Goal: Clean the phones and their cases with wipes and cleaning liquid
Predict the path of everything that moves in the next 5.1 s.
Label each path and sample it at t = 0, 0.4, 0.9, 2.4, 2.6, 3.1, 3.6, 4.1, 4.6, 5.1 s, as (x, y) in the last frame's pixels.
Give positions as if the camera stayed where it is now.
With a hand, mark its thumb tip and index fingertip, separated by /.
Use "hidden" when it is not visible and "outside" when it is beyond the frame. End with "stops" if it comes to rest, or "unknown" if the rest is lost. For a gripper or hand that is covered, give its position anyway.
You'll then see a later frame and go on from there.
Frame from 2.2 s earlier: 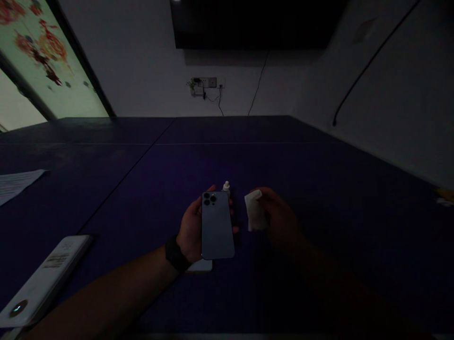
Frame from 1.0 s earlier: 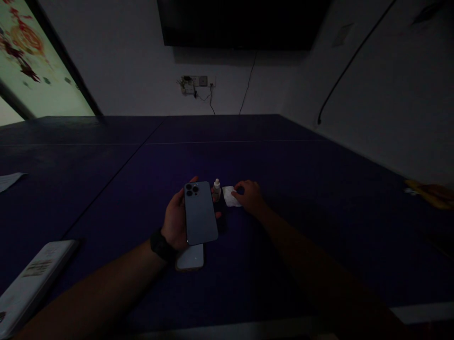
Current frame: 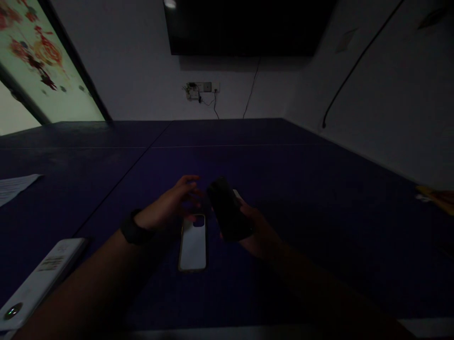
blue smartphone: (229, 209) (228, 214) (218, 228) (215, 226) (217, 228) (217, 227) (206, 218) (214, 205) (217, 220) (218, 228)
patterned phone case with pale lining: (193, 242) (193, 242) (200, 206) (212, 222) (216, 225) (217, 225) (206, 218) (214, 205) (217, 220) (218, 228)
left hand: (199, 185)/(201, 183) (192, 217)/(189, 218) (194, 197)/(194, 199) (199, 211)/(203, 206) (201, 225)/(208, 216) (202, 232)/(213, 222) (187, 205)/(189, 203) (191, 206)/(192, 206) (209, 233)/(214, 208) (204, 232)/(209, 222)
right hand: (235, 208)/(222, 201) (238, 204)/(220, 205) (225, 215)/(216, 219) (228, 218)/(223, 201) (226, 225)/(216, 209) (226, 225)/(216, 220) (224, 216)/(217, 211) (245, 200)/(232, 197) (228, 220)/(219, 217) (227, 224)/(218, 215)

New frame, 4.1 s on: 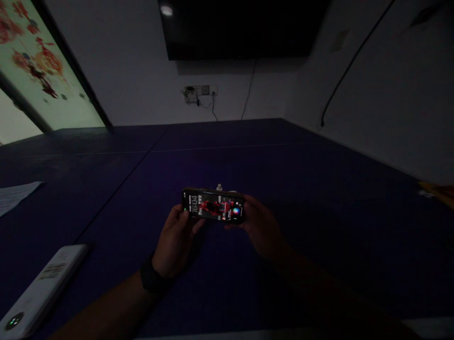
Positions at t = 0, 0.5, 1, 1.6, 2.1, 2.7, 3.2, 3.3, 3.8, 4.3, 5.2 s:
blue smartphone: (214, 207) (217, 222) (219, 230) (216, 236) (217, 234) (218, 230) (225, 219) (224, 219) (215, 228) (213, 228) (211, 236)
patterned phone case with pale lining: (214, 207) (217, 222) (219, 230) (216, 234) (217, 233) (218, 228) (225, 216) (224, 216) (215, 227) (213, 227) (212, 236)
left hand: (191, 209)/(192, 208) (209, 236)/(214, 210) (205, 235)/(209, 224) (206, 239)/(214, 228) (209, 238)/(213, 223) (213, 234)/(215, 224) (215, 235)/(218, 223) (214, 233)/(218, 222) (215, 238)/(214, 219) (212, 235)/(211, 218) (211, 242)/(216, 227)
right hand: (244, 201)/(232, 198) (229, 222)/(219, 219) (227, 226)/(218, 217) (221, 236)/(211, 228) (223, 232)/(213, 225) (226, 224)/(222, 220) (236, 211)/(236, 209) (237, 211)/(237, 208) (228, 227)/(221, 222) (231, 225)/(224, 220) (216, 239)/(212, 229)

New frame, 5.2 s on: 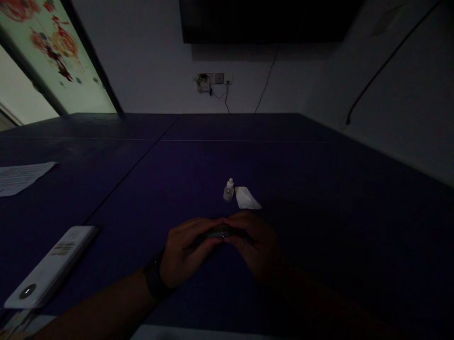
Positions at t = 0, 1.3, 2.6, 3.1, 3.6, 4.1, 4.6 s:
blue smartphone: (221, 233) (231, 228) (231, 216) (235, 211) (231, 225) stops
patterned phone case with pale lining: (221, 233) (231, 228) (231, 216) (235, 211) (231, 225) stops
left hand: (220, 240)/(228, 224) (219, 234)/(227, 224) (208, 211)/(212, 209) (225, 228)/(231, 222) (219, 218)/(227, 242) (215, 220)/(220, 249) (217, 222)/(218, 255)
right hand: (226, 236)/(223, 226) (232, 228)/(227, 223) (242, 216)/(243, 196) (250, 205)/(235, 191) (241, 209)/(224, 220) (239, 208)/(216, 222) (239, 208)/(216, 218)

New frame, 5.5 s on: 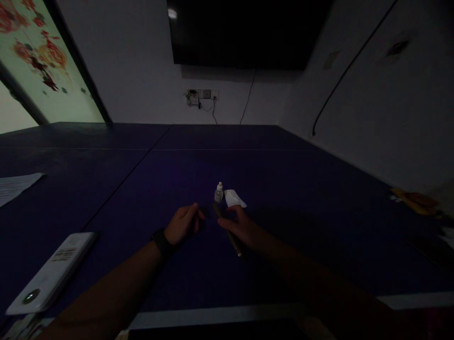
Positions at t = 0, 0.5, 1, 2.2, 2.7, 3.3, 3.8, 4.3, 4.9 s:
blue smartphone: (228, 230) (221, 239) (225, 240) (225, 240) (225, 240) (225, 240) (225, 242) (225, 227) (225, 229)
patterned phone case with pale lining: (228, 230) (221, 239) (225, 240) (225, 240) (225, 240) (225, 240) (225, 242) (225, 227) (225, 229)
white wipe: (234, 198) (234, 198) (234, 198) (234, 198) (233, 197) (231, 187) (235, 185) stops
small bottle of cleaning liquid: (219, 193) (219, 193) (219, 193) (219, 193) (219, 193) (220, 184) stops
left hand: (198, 202)/(204, 219) (199, 203)/(203, 218) (194, 205)/(194, 203) (189, 203)/(184, 192) (205, 204)/(200, 197) (218, 193)/(218, 190) (212, 233)/(212, 203) (215, 231)/(215, 205) (199, 212)/(201, 199)
right hand: (216, 220)/(224, 212) (208, 235)/(219, 218) (245, 199)/(247, 199) (248, 197)/(246, 189) (230, 208)/(226, 201) (230, 195)/(225, 191) (237, 251)/(225, 211) (235, 245)/(225, 205) (244, 208)/(248, 212)

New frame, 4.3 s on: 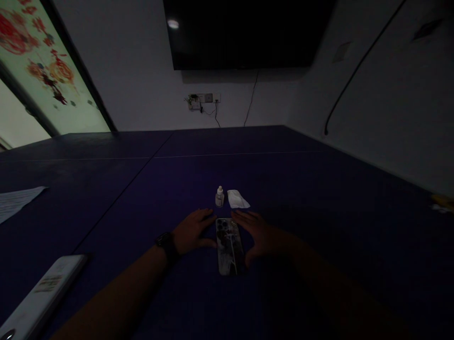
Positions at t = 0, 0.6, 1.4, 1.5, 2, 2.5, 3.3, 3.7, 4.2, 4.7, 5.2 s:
blue smartphone: (230, 246) (230, 246) (229, 241) (229, 242) (237, 222) (235, 227) (234, 228) (232, 230) stops
patterned phone case with pale lining: (230, 246) (230, 246) (229, 241) (229, 242) (237, 222) (235, 227) (234, 228) (232, 230) stops
left hand: (218, 251)/(219, 218) (201, 227)/(203, 211) (202, 225)/(203, 212) (202, 224)/(203, 212) (213, 218)/(227, 219) (211, 220)/(226, 221) (212, 222)/(224, 220) (214, 223)/(224, 220) (213, 221)/(225, 221) stops
right hand: (242, 269)/(230, 218) (251, 221)/(256, 227) (220, 249)/(227, 228) (222, 250)/(227, 228) (246, 209)/(223, 212) (237, 210)/(220, 219) (240, 214)/(226, 221) (239, 219)/(228, 214) (238, 218)/(228, 212) stops

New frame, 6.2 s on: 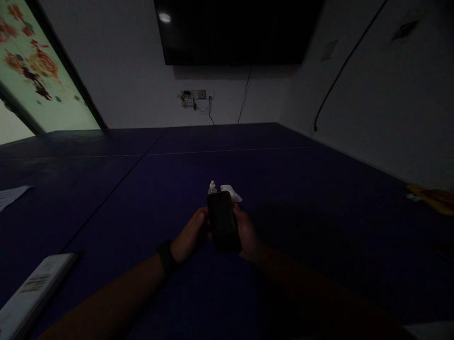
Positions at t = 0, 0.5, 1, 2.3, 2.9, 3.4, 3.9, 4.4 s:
blue smartphone: (223, 222) (213, 218) (211, 228) (211, 236) stops
patterned phone case with pale lining: (223, 222) (213, 216) (211, 228) (211, 236) stops
left hand: (204, 214)/(217, 212) (200, 214)/(204, 210) (202, 232)/(208, 227) (213, 254)/(211, 247) (210, 256)/(211, 248) (210, 254)/(211, 247) (211, 257)/(209, 255) (216, 264)/(210, 254)
right hand: (229, 209)/(222, 203) (221, 227)/(215, 221) (224, 233)/(220, 226) (218, 252)/(207, 244) (216, 255)/(201, 245) (216, 254)/(202, 246) (218, 256)/(205, 251) (221, 261)/(209, 253)

